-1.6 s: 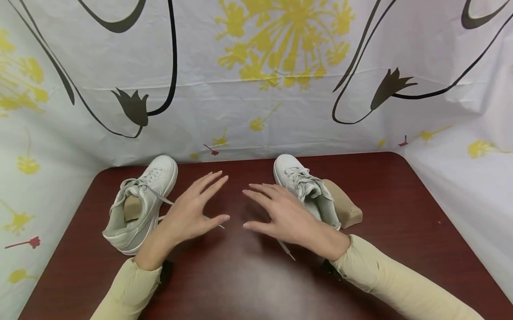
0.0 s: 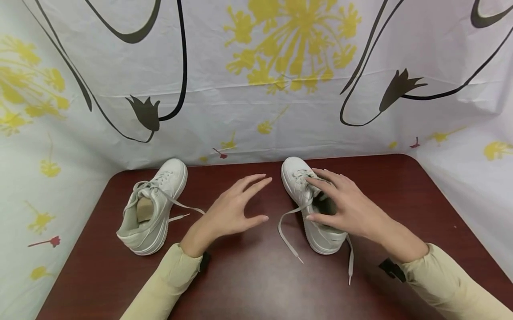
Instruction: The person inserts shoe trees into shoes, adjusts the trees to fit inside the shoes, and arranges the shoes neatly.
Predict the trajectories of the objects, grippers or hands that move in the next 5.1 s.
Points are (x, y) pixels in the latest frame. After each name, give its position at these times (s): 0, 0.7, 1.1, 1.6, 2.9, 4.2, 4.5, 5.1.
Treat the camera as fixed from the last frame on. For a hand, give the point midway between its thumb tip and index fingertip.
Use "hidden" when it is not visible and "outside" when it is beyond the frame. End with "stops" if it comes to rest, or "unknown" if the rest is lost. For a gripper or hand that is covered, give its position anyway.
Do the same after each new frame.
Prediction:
white sneaker: (309, 201) (309, 201) (309, 201) (309, 201) (309, 201) (325, 203) stops
beige shoe tree: (350, 202) (350, 202) (350, 202) (350, 202) (354, 206) (360, 205) (365, 207) (373, 213)
left hand: (274, 199) (294, 206) (305, 205) (311, 207) (322, 205) stops
right hand: (312, 199) (332, 196) (347, 197) (358, 203) (357, 216) (369, 216) (374, 216) (386, 220)

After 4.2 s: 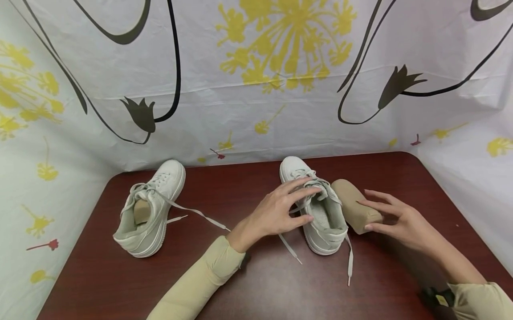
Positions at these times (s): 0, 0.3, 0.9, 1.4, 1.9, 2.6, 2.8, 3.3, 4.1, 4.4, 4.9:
beige shoe tree: (357, 206) (361, 208) (369, 215) (378, 215) (378, 218) (360, 230) (355, 233) (351, 225) (350, 218) stops
right hand: (368, 215) (374, 216) (386, 220) (399, 221) (400, 224) (380, 232) (375, 232) (367, 222) (365, 213) stops

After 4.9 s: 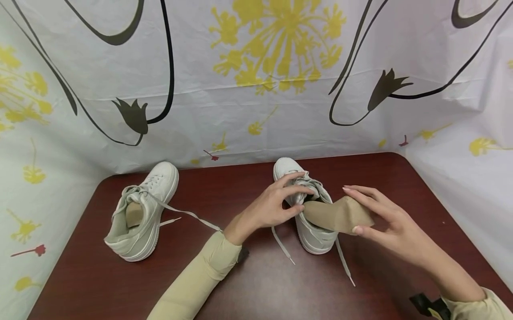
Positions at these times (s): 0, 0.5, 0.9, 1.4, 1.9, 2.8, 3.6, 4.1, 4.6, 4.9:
beige shoe tree: (338, 215) (333, 212) (329, 213) (326, 212) (324, 211) (321, 210) (318, 209) stops
right hand: (354, 211) (345, 207) (342, 209) (339, 210) (337, 209) (331, 209) (327, 207) stops

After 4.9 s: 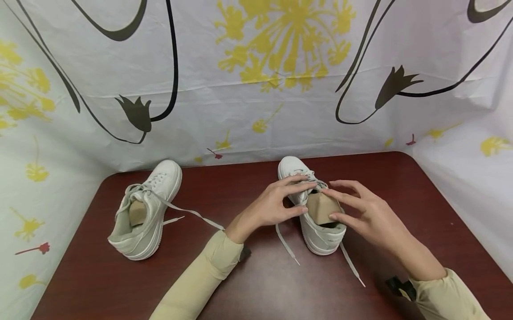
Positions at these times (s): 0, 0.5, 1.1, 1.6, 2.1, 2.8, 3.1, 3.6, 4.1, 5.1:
right hand: (333, 205) (331, 205) (331, 204) (328, 205) (327, 205) (327, 203) (326, 204) (325, 204) (325, 201) (341, 196)

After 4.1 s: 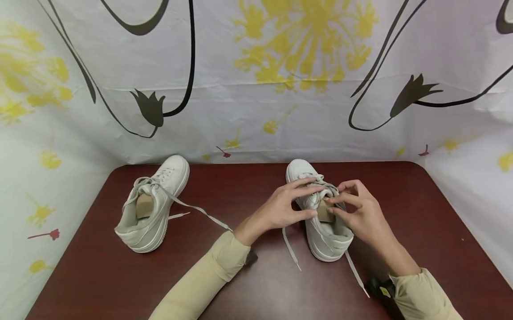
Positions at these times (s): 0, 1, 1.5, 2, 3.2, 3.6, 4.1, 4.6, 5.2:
white sneaker: (319, 210) (320, 211) (320, 211) (319, 210) (319, 210) (316, 205) (306, 204) (292, 202) (275, 203)
beige shoe tree: (325, 210) (325, 210) (325, 210) (325, 210) (324, 209) (320, 205) (309, 204) (295, 201) (278, 202)
left hand: (325, 200) (320, 202) (317, 198) (320, 201) (323, 213) (318, 210) (304, 208) (291, 206) (273, 208)
right hand: (334, 207) (350, 203) (344, 205) (347, 212) (345, 214) (340, 213) (327, 211) (314, 208) (295, 206)

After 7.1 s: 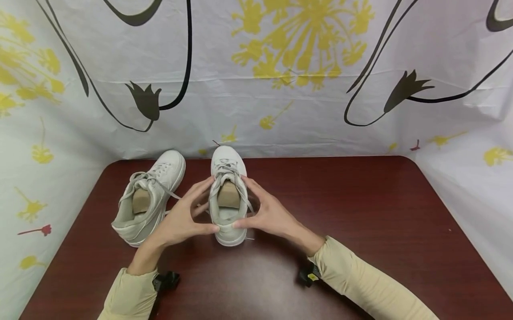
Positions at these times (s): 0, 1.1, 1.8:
white sneaker: (229, 196) (206, 199) (193, 195)
beige shoe tree: (228, 195) (205, 199) (191, 195)
left hand: (222, 201) (196, 204) (187, 194)
right hand: (241, 199) (214, 203) (199, 198)

